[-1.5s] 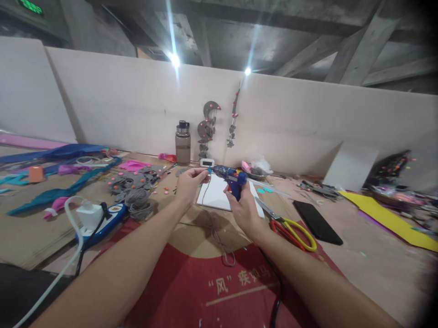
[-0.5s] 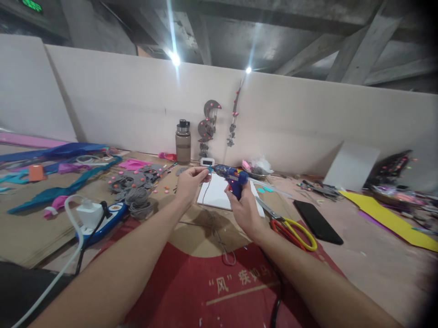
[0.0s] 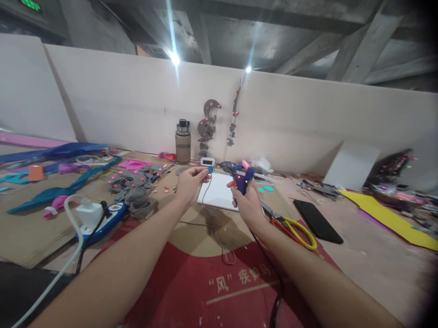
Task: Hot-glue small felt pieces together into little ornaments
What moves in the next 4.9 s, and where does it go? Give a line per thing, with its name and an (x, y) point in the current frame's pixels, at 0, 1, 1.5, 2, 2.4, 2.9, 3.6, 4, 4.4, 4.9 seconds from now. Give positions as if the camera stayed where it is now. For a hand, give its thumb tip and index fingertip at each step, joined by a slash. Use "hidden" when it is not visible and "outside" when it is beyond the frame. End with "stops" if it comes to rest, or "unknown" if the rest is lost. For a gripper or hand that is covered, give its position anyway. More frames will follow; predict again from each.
teal felt ornament on grey string: (210, 169) (225, 182) (227, 184) (228, 187) (227, 187) (227, 188) (228, 188) (228, 189) (226, 191) (228, 188)
left hand: (209, 170)/(209, 171) (225, 183)/(226, 183) (226, 182)/(226, 183) (226, 184)/(225, 186) (225, 185)/(224, 186) (225, 186)/(223, 187) (225, 182)/(226, 187) (228, 188)/(227, 188) (226, 188)/(225, 191) (216, 177)/(216, 184)

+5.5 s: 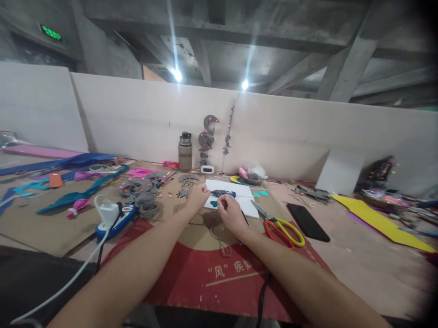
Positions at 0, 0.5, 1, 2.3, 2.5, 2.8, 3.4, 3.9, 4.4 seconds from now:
teal felt ornament on grey string: (214, 203) (213, 206) (212, 206) (221, 199) stops
left hand: (208, 192)/(203, 195) (208, 194)/(204, 197) (207, 192)/(201, 196) (214, 191)/(206, 197) (226, 198)/(217, 204) (241, 217)/(230, 223) (218, 186)/(221, 194) (222, 198)/(225, 198) (220, 198)/(221, 201)
right hand: (220, 203)/(218, 204) (219, 204)/(216, 206) (218, 205)/(216, 207) (226, 197)/(225, 200) (227, 198)/(226, 200) (228, 196)/(228, 199) (227, 195)/(226, 199) (227, 197)/(225, 200) (225, 197)/(223, 199)

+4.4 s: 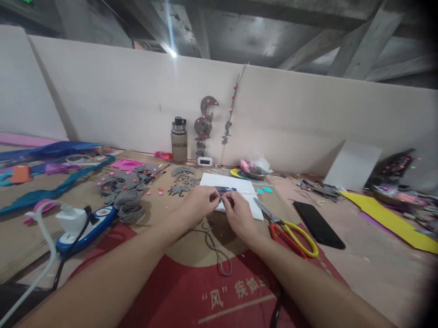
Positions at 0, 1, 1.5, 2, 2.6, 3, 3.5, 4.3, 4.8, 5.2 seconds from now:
blue hot glue gun: (225, 190) (225, 190) (225, 190) (225, 190) (228, 189) (233, 174) (233, 176) (226, 180) stops
teal felt ornament on grey string: (221, 197) (222, 196) (212, 188) (189, 168) (203, 173) (202, 173) (203, 175) stops
left hand: (219, 198)/(220, 201) (223, 197)/(223, 197) (212, 183)/(211, 185) (187, 167)/(185, 168) (202, 172)/(200, 173) (201, 173)/(199, 174) (203, 177)/(201, 177) stops
right hand: (225, 198)/(222, 199) (227, 196)/(224, 199) (221, 200)/(218, 199) (218, 206)/(214, 213) (236, 201)/(237, 198) (233, 193)/(233, 180) (230, 191)/(233, 176) (227, 193)/(225, 186) stops

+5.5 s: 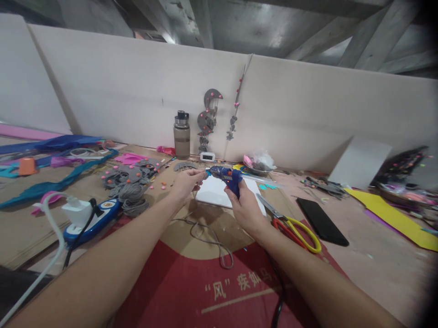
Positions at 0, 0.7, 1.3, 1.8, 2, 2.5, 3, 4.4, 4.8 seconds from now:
teal felt ornament on grey string: (207, 172) (206, 171) (206, 170) (207, 171) (207, 172) (207, 172) (204, 170) (223, 184) (225, 184)
left hand: (208, 173)/(205, 176) (207, 171)/(204, 174) (206, 170)/(204, 173) (208, 172)/(204, 174) (208, 172)/(205, 175) (208, 172)/(204, 175) (205, 171)/(202, 172) (223, 183)/(223, 181) (225, 181)/(225, 182)

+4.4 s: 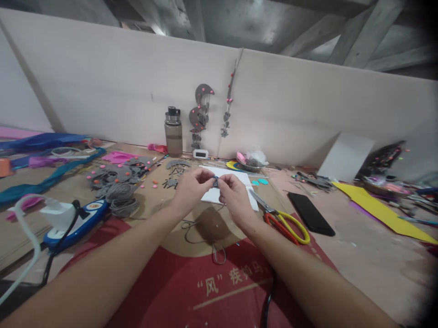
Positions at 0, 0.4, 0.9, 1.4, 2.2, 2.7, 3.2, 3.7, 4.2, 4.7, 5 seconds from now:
teal felt ornament on grey string: (216, 181) (217, 181) (216, 180) (218, 179) (217, 181) (217, 183) (217, 183) (220, 183) (220, 185) (214, 182) (196, 169)
left hand: (215, 180)/(215, 178) (217, 178)/(217, 179) (215, 176)/(215, 178) (217, 177)/(217, 177) (216, 177)/(215, 179) (216, 178)/(215, 180) (217, 179)/(216, 181) (218, 177)/(220, 179) (220, 186)/(221, 187) (212, 179)/(213, 181) (196, 167)/(195, 169)

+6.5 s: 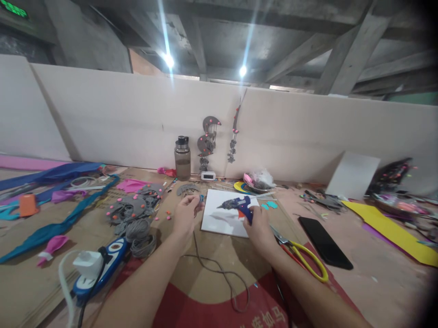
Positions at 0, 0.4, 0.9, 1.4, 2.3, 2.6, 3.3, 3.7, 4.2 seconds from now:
blue hot glue gun: (237, 206) (249, 199) (238, 206) (236, 209) stops
teal felt ornament on grey string: (201, 198) (205, 198) (210, 199) stops
left hand: (201, 197)/(200, 199) (205, 197)/(202, 198) (210, 198)/(208, 200) stops
right hand: (248, 218)/(248, 210) (244, 214)/(246, 206) (237, 221)/(234, 217) (235, 224)/(233, 219) stops

